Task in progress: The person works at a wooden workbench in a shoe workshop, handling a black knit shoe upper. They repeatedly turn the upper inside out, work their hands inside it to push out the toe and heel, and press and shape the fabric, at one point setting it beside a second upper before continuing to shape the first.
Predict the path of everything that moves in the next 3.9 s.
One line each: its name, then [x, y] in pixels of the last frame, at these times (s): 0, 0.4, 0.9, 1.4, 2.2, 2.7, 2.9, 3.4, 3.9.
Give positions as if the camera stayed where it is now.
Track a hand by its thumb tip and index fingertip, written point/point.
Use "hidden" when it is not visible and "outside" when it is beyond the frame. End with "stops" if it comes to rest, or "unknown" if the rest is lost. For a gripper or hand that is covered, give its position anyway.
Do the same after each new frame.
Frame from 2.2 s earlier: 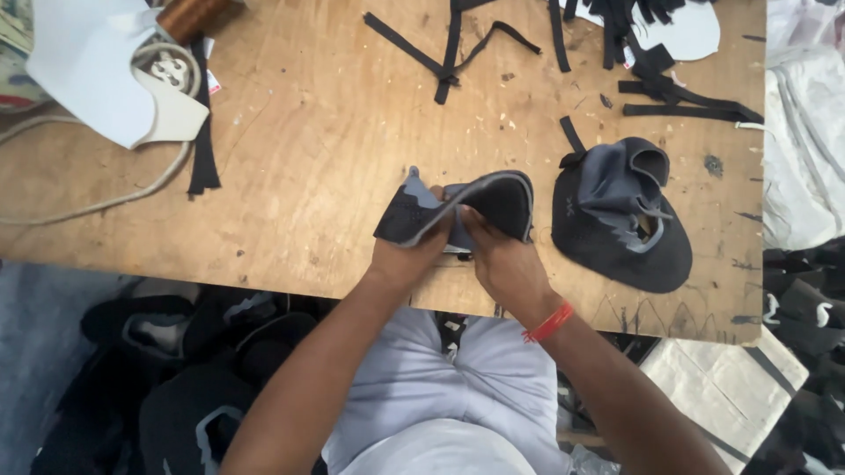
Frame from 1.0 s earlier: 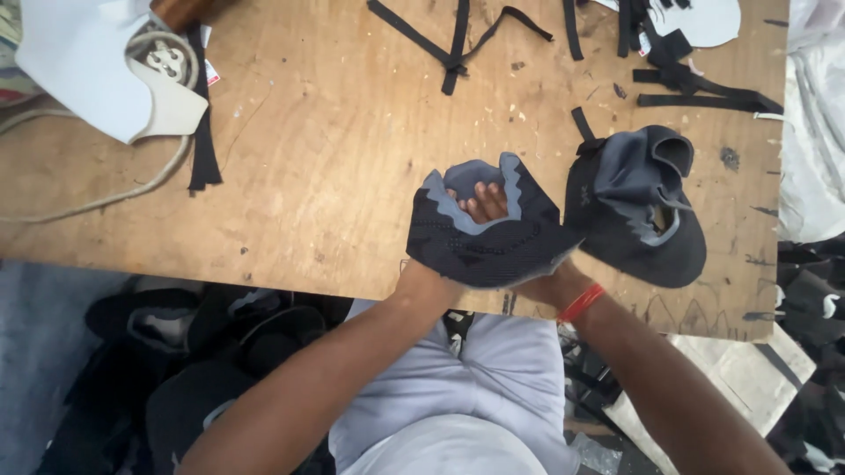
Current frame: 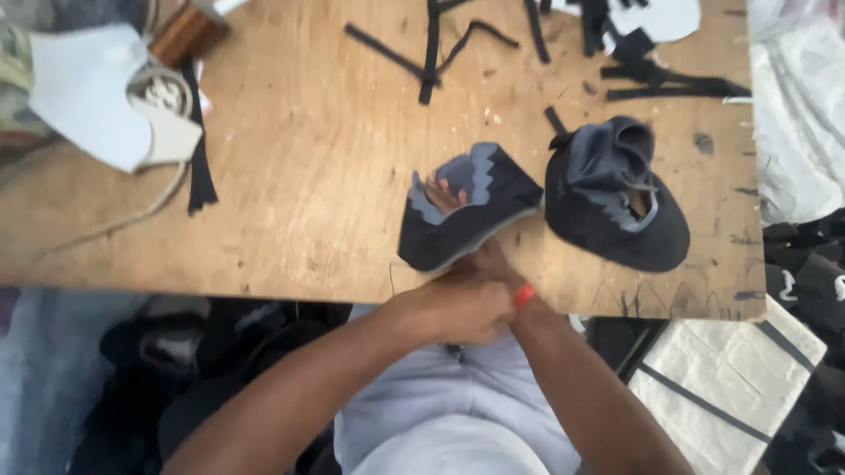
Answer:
black knit shoe upper with grey trim: [465, 214] [374, 197] [386, 208] [381, 204] [391, 181] [417, 167] [448, 155] [418, 193] [391, 204]
left hand: [480, 311]/[489, 301] [390, 211]/[395, 200] [394, 225]/[406, 182] [410, 211]/[416, 177] [418, 178]/[423, 157] [524, 190]/[533, 156] [491, 203]/[507, 165] [444, 247]/[458, 195] [416, 259]/[401, 205]
right hand: [441, 219]/[427, 187] [434, 225]/[428, 190] [437, 222]/[425, 196] [447, 222]/[430, 198] [448, 218]/[442, 200] [389, 226]/[396, 227] unknown

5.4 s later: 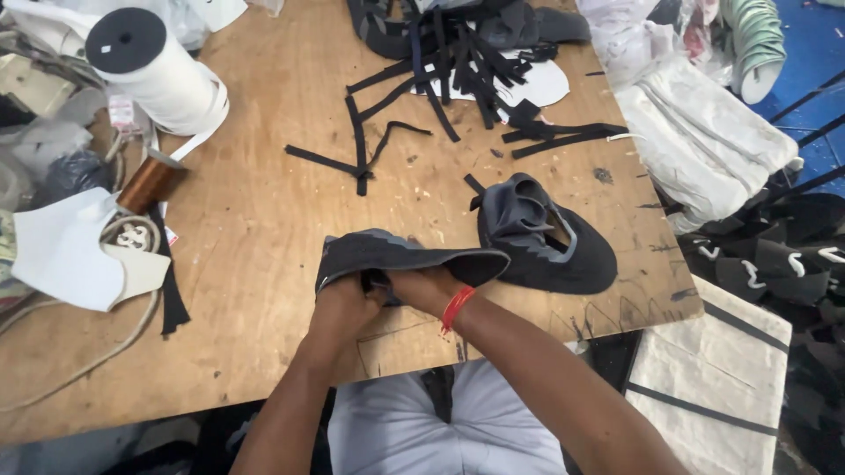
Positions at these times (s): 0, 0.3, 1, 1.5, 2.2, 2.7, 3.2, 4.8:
black knit shoe upper with grey trim: [403, 259] [396, 262] [403, 258] [408, 254] [400, 276] [408, 263] [392, 274] [365, 282]
right hand: [385, 270]/[372, 250] [402, 282]/[381, 253] unknown

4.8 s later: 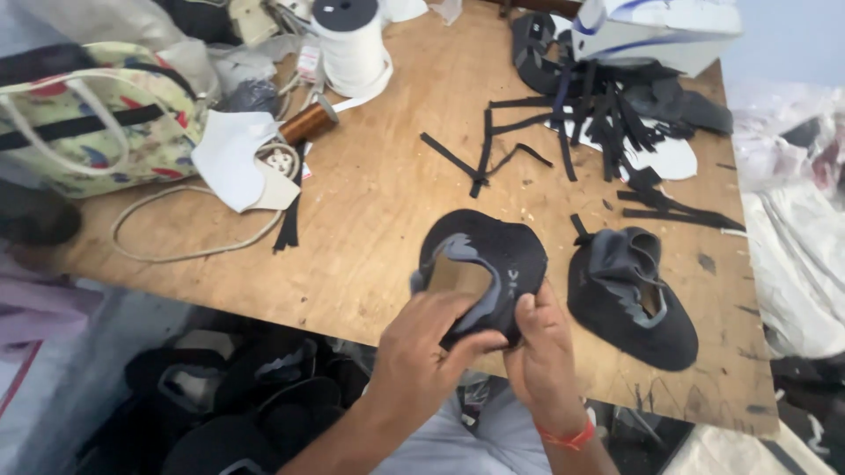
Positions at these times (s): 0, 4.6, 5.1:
black knit shoe upper with grey lining: [631, 296] hidden [470, 240]
right hand: [529, 292]/[508, 276] [574, 321]/[572, 307] [496, 279]/[489, 250]

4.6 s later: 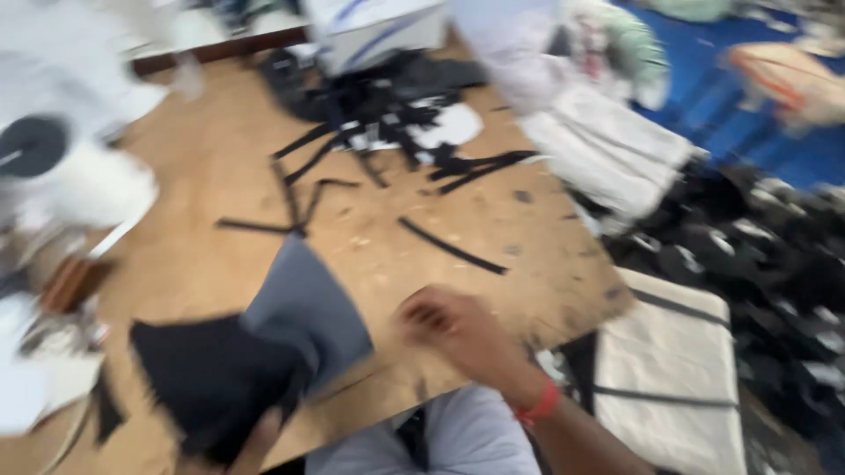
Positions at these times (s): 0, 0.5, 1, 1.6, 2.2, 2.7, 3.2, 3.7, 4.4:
black knit shoe upper with grey lining: hidden [300, 302] [325, 291] [330, 292] [320, 270] [343, 301] [343, 323] [354, 286] [309, 321]
right hand: [396, 345]/[391, 332] [345, 325]/[324, 303] [330, 321]/[328, 303] [339, 312]/[332, 305] [323, 305]/[324, 302] [349, 335]/[350, 336] [349, 341]/[339, 332] [365, 357]/[346, 336] [358, 346]/[327, 324]

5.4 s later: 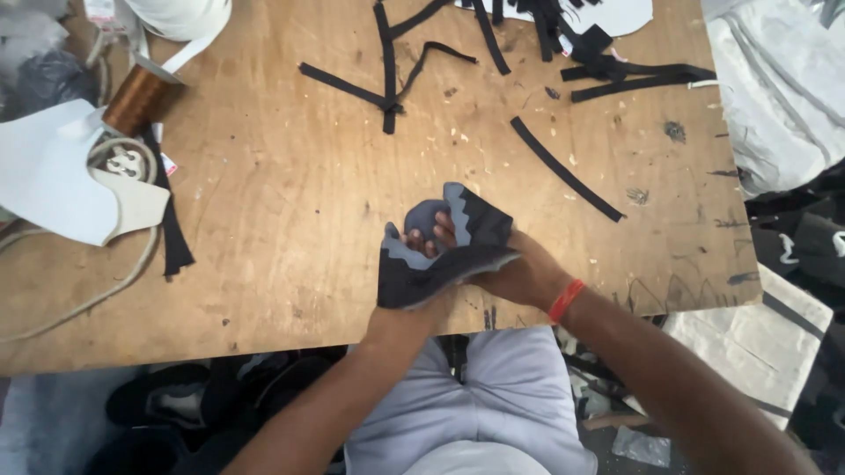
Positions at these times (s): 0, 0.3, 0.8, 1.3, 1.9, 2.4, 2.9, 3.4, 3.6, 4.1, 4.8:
black knit shoe upper with grey lining: [438, 253] [437, 228] [451, 211] [371, 228] [382, 246] [383, 237] [385, 215] [394, 212] [385, 217] [397, 235] [386, 243]
left hand: [431, 276]/[432, 237] [422, 287]/[429, 253] [436, 289]/[449, 267] [377, 245]/[383, 226] [388, 257]/[399, 224] [411, 244]/[421, 218] [411, 219]/[414, 206] [419, 211]/[428, 193] [408, 218]/[412, 209] [416, 288]/[403, 233] [445, 302]/[436, 261]
right hand: [458, 272]/[434, 231] [460, 255]/[436, 229] [453, 241]/[439, 219] [426, 264]/[416, 222] [445, 250]/[428, 232] [446, 258]/[430, 244] [438, 239]/[427, 228] [435, 246]/[433, 237] [436, 250]/[432, 235] [412, 302]/[417, 245] [421, 258]/[418, 221]

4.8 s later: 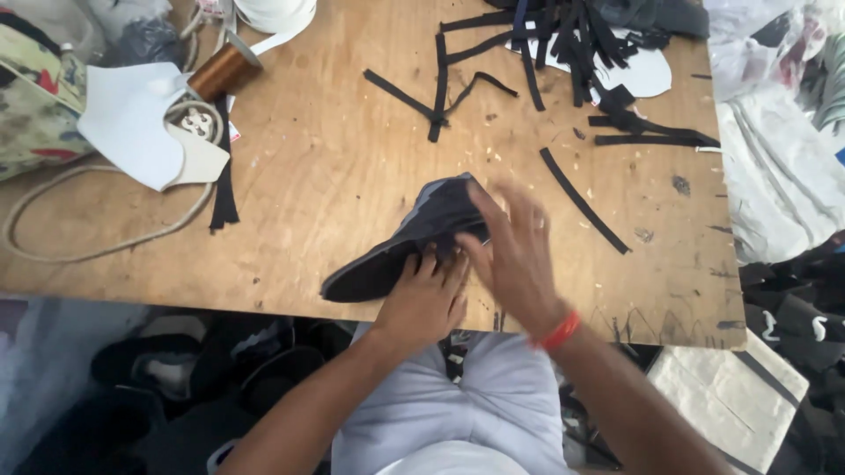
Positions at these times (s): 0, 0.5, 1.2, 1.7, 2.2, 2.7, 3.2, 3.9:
black knit shoe upper with grey lining: [416, 235] [458, 225] [473, 225] [476, 226] [474, 221] [482, 214] [486, 229] [486, 235]
left hand: [463, 296]/[460, 258] [449, 239]/[422, 204] [432, 239]/[430, 221] [435, 240]/[434, 220] [430, 255]/[441, 224] [445, 255]/[447, 236] [445, 275]/[451, 244] [481, 307]/[472, 248]
right hand: [458, 241]/[461, 207] [451, 288]/[445, 301] [470, 240]/[449, 222] [444, 244]/[456, 217] [467, 220]/[461, 205] [481, 228]/[475, 210] [489, 247]/[476, 232] [496, 294]/[472, 288]

